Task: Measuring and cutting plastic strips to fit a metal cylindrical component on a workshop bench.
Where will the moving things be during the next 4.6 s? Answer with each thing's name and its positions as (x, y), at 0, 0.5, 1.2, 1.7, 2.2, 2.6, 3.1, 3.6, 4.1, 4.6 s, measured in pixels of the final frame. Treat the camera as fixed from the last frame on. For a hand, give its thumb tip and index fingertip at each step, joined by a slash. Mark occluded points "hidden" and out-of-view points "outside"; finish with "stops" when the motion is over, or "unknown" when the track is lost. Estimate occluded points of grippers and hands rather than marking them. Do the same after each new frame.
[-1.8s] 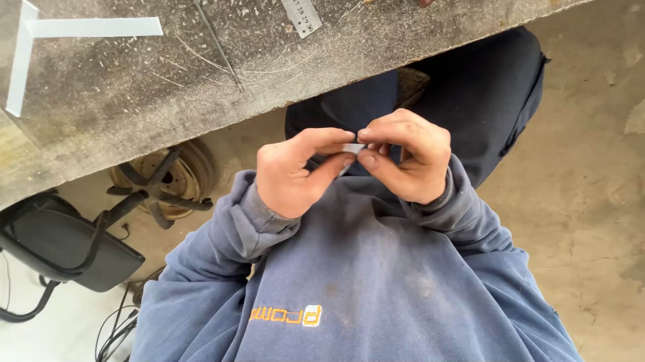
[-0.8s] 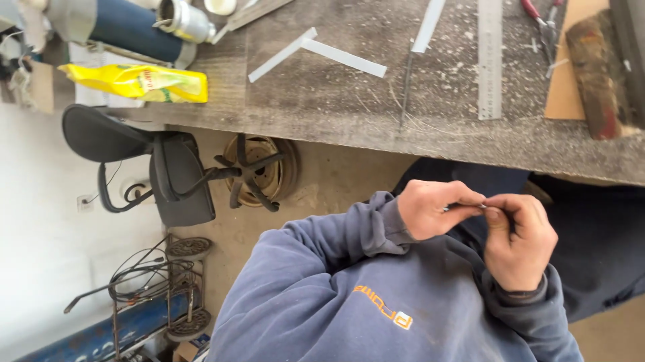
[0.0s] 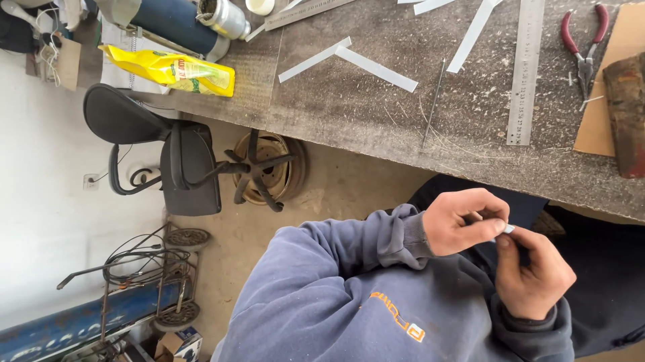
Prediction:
translucent white plastic strip: (508, 229) (504, 231) (642, 298) (536, 266) (536, 281) (530, 281) (529, 282) (547, 284) (558, 268) (542, 271)
left hand: (497, 226)/(500, 223) (494, 230)/(505, 223) (510, 243)/(514, 241) (527, 256)/(534, 257) (529, 276)/(540, 269) (523, 276)/(536, 269) (526, 276)/(539, 271) (536, 274)/(544, 269) (542, 271)/(555, 260) (533, 265)/(552, 265)
right hand: (504, 236)/(513, 232) (512, 233)/(515, 231) (530, 252)/(540, 240) (536, 270)/(556, 265) (530, 279)/(550, 277) (521, 279)/(541, 276) (517, 280)/(538, 282) (527, 282)/(553, 275) (545, 268)/(570, 267) (536, 280)/(544, 261)

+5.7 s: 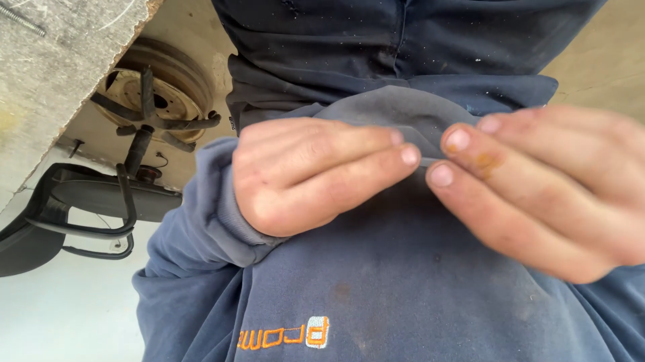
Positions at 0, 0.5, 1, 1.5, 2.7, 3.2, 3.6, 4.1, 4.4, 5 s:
translucent white plastic strip: (427, 162) (431, 120) (411, 149) (392, 130) (384, 121) (392, 121) (390, 116) (414, 118) (415, 112) (412, 112)
left hand: (373, 165)/(406, 153) (377, 159)/(360, 166) (393, 162)/(389, 138) (372, 133)/(369, 124) (368, 123)/(367, 123) (378, 134)/(373, 122) (345, 121)/(359, 118) (390, 132)/(389, 108) (381, 126)/(383, 104) (377, 123)/(387, 112)
right hand: (467, 160)/(443, 154) (539, 119)/(510, 110) (402, 145)/(436, 116) (395, 121)/(409, 109) (385, 116)/(399, 102) (408, 118)/(413, 99) (413, 108)/(416, 99) (419, 119)/(428, 91) (419, 113)/(428, 90) (431, 118)/(443, 100)

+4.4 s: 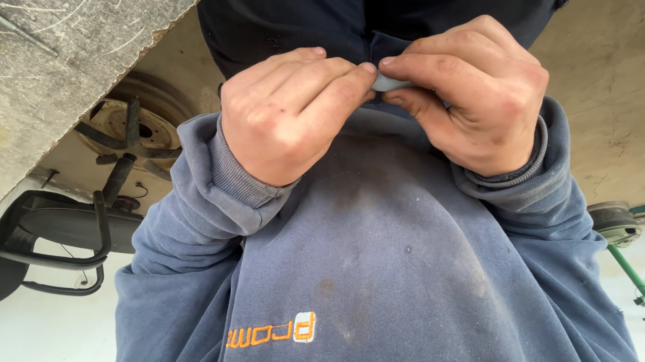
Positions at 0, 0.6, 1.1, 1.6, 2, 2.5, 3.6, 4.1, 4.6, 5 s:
translucent white plastic strip: (388, 83) (386, 84) (401, 91) (396, 82) (408, 90) (396, 80) (401, 112) (250, 110) (251, 103) (390, 65)
left hand: (360, 93)/(361, 69) (357, 91)/(365, 76) (387, 98)/(394, 74) (382, 96)/(381, 64) (393, 97)/(400, 72) (375, 93)/(375, 74) (397, 116)/(395, 105) (406, 114)/(404, 102) (407, 108)/(402, 101) (349, 100)/(350, 58)
right hand: (392, 93)/(397, 65) (402, 97)/(410, 74) (407, 97)/(414, 72) (410, 95)/(424, 68) (416, 88)/(424, 72) (426, 98)/(435, 62) (416, 118)/(426, 114) (416, 113)/(425, 100) (417, 107)/(425, 95) (492, 54)/(515, 56)

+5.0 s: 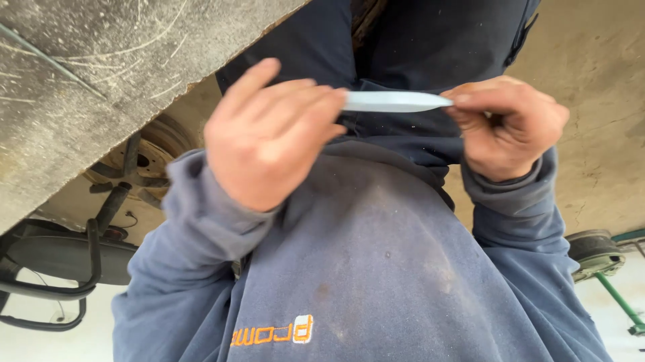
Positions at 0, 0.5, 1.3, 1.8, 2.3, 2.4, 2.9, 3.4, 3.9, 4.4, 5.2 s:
translucent white plastic strip: (368, 101) (389, 108) (355, 119) (351, 122) (345, 124) (348, 126) (353, 121) (353, 135) (367, 139) (371, 128) (395, 136)
left hand: (337, 124)/(337, 94) (329, 123)/(327, 101) (347, 128)/(340, 107) (342, 125)/(337, 114) (340, 129)/(334, 121) (341, 129)/(336, 121) (341, 123)/(337, 112) (333, 131)/(327, 129) (326, 138)/(316, 138) (334, 131)/(332, 116) (365, 124)/(377, 108)
right hand: (445, 94)/(461, 96) (434, 109)/(459, 85) (355, 123)/(364, 105) (351, 124)/(357, 109) (354, 125)/(355, 112) (353, 125)/(358, 114) (359, 129)/(364, 113) (355, 137)/(359, 127) (388, 142)/(391, 129) (402, 132)/(410, 122) (408, 143)/(414, 127)

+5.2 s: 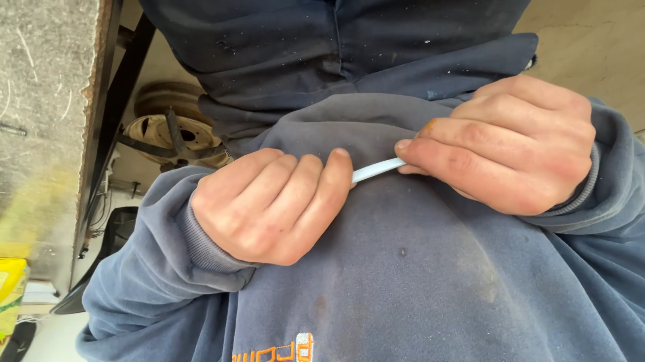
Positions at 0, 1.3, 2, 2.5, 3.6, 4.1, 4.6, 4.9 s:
translucent white plastic strip: (378, 169) (388, 184) (425, 221) (422, 224) (388, 140) (393, 133) (387, 139) outside
left hand: (326, 166)/(335, 142) (329, 198)/(326, 173) (398, 235)/(414, 219) (365, 243)/(378, 239) (344, 202)/(345, 180) (363, 222)/(356, 194) (372, 207)/(356, 180) (369, 222)/(353, 197)
right hand: (406, 162)/(410, 139) (448, 191)/(445, 163) (445, 223)/(451, 211) (448, 204)/(470, 195) (436, 106)/(427, 78) (438, 83)/(414, 60) (403, 117)/(398, 95) (398, 128)/(403, 110)

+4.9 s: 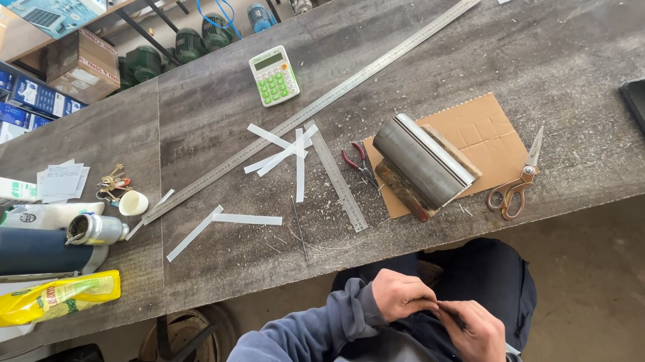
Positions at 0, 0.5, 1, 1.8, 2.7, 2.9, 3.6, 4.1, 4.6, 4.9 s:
translucent white plastic strip: (512, 349) (445, 312) (439, 304) (555, 310) (554, 317) (550, 313) (557, 301) (535, 308) (531, 305) (525, 309)
left hand: (433, 308)/(432, 300) (427, 310)/(429, 301) (426, 297)/(424, 287) (421, 272)/(420, 269) (427, 280)/(425, 276) (424, 281)/(424, 277) (426, 280)/(426, 276) (425, 276)/(425, 272) (424, 274)/(424, 270) (458, 245)/(459, 240)
right hand: (438, 309)/(444, 301) (430, 310)/(437, 299) (425, 307)/(431, 294) (488, 248)/(495, 243) (492, 251)/(499, 247) (488, 255)/(494, 255) (487, 249)/(494, 246) (484, 241)/(492, 240) (476, 242)/(485, 238) (477, 237)/(483, 236)

